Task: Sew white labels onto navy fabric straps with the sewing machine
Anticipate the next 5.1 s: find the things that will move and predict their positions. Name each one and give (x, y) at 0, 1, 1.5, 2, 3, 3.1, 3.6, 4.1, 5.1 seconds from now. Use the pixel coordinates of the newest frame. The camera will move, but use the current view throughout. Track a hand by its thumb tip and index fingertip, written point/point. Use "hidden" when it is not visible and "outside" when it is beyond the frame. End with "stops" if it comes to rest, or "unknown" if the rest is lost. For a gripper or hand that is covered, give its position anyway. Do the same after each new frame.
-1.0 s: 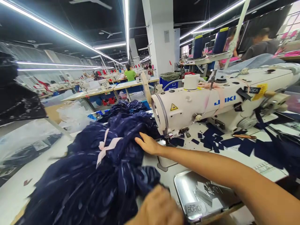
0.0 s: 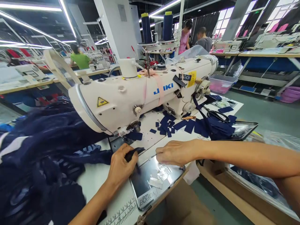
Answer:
navy fabric strap: (132, 154) (117, 172) (120, 169) (123, 143) (123, 154) (124, 156) (122, 158) (123, 158) (125, 155)
white label: (159, 160) (122, 159) (123, 159) hidden hidden hidden hidden hidden (122, 152)
small navy fabric patch: hidden hidden hidden (159, 109) hidden hidden (138, 146) (136, 145) (133, 150)
left hand: (136, 152)/(136, 159) (124, 159)/(125, 159) (126, 161)/(124, 161) (122, 151)/(128, 153) (120, 159)/(123, 162) (121, 159)/(125, 163) (116, 163)/(121, 167) (120, 163)/(123, 166) (121, 161)/(127, 158)
right hand: (167, 164)/(165, 166) (124, 152)/(127, 150) (129, 153)/(129, 148) (164, 118)/(164, 121) (155, 111)/(152, 110) (151, 117)/(149, 116) (139, 150)/(137, 147) (136, 146)/(138, 148) (133, 150)/(133, 154)

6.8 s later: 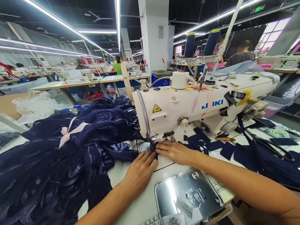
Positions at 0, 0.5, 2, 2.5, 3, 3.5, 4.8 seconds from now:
navy fabric strap: (154, 152) (153, 151) (153, 147) (147, 146) (151, 145) stops
white label: hidden hidden hidden (148, 145) (154, 142) (155, 143) hidden
left hand: (150, 165)/(154, 166) (148, 164)/(154, 165) (152, 158)/(159, 155) (137, 150)/(147, 148) (152, 150)/(154, 151) (153, 151)/(155, 153) (144, 151)/(152, 148)
right hand: (163, 153)/(156, 151) (163, 153)/(156, 151) (163, 146)/(155, 144) (159, 158)/(156, 151) (160, 153)/(154, 151) (161, 151)/(156, 152) (160, 152)/(154, 146)

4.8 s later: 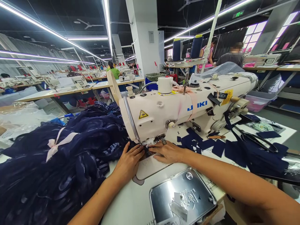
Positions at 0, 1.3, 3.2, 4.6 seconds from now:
navy fabric strap: hidden hidden (144, 173) (131, 185)
white label: hidden hidden (183, 189) (140, 177)
left hand: (138, 157)/(146, 153) (140, 151)/(142, 149) (129, 186)/(143, 176) (144, 171)/(144, 181)
right hand: (154, 157)/(149, 151) (160, 159)/(159, 161) (183, 187)/(184, 187) (145, 173)/(141, 170)

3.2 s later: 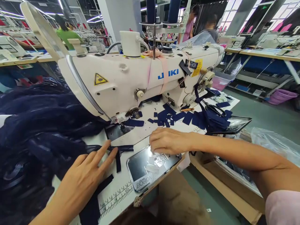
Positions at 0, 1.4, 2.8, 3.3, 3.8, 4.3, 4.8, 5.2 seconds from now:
navy fabric strap: (117, 150) (98, 162) (107, 151) (102, 152) (122, 139) (122, 141) stops
white label: (154, 154) (109, 153) (113, 151) (113, 149) hidden hidden hidden hidden
small navy fabric patch: hidden hidden hidden hidden hidden (141, 129) (136, 132) (130, 137)
left hand: (100, 164)/(116, 152) (112, 146)/(115, 156) (116, 150)/(115, 153) (109, 148)/(111, 152) (121, 143)/(123, 145) (121, 144)/(121, 148) (120, 145)/(120, 148) (119, 146)/(119, 150)
right hand: (154, 153)/(155, 153) (115, 149)/(110, 147) (115, 147)/(122, 149) (146, 127)/(147, 126) (149, 100)/(144, 100) (141, 134)/(141, 129) (137, 136)/(141, 136) (132, 133)/(132, 137)

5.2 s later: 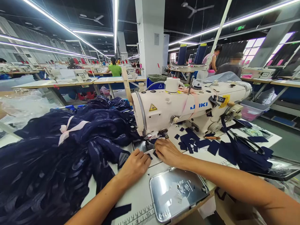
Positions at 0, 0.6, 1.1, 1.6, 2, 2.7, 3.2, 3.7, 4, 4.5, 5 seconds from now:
navy fabric strap: (149, 156) (150, 155) (150, 154) (149, 147) (148, 145) (147, 143) (147, 144) (146, 147) stops
white label: hidden (149, 151) (148, 152) hidden hidden hidden hidden hidden hidden (148, 142) hidden
small navy fabric patch: (155, 153) (154, 154) (153, 153) (148, 145) (148, 144) (147, 142) (150, 144) stops
left hand: (147, 159)/(146, 163) (149, 158)/(148, 160) (148, 159)/(147, 163) (146, 159)/(150, 162) (147, 156)/(152, 158) (149, 152)/(152, 155) (146, 151)/(150, 154) (139, 158)/(150, 152) (136, 153)/(145, 148) (142, 154)/(149, 151) (135, 154)/(140, 145)
right hand: (158, 150)/(158, 153) (154, 151)/(155, 156) (156, 159)/(152, 160) (158, 151)/(152, 151) (158, 149)/(151, 148) (158, 146)/(151, 145) (156, 149)/(151, 147) (156, 154)/(150, 149) (155, 150)/(153, 151) stops

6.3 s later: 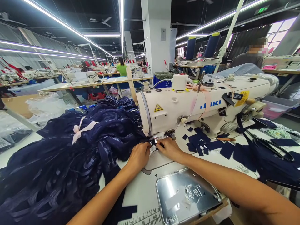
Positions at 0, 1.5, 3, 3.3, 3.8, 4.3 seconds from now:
white label: (153, 149) (153, 151) (154, 148) (155, 147) (155, 144) (156, 141)
left hand: (147, 148)/(151, 148) (150, 150)/(152, 152) (152, 150)/(154, 149) (150, 149)/(151, 148) (154, 148)/(154, 149) (155, 149)/(157, 150)
right hand: (157, 145)/(157, 147) (157, 144)/(157, 146) (159, 148)/(155, 150) (162, 149)/(156, 150) (158, 149)/(156, 147) (160, 146)/(157, 148)

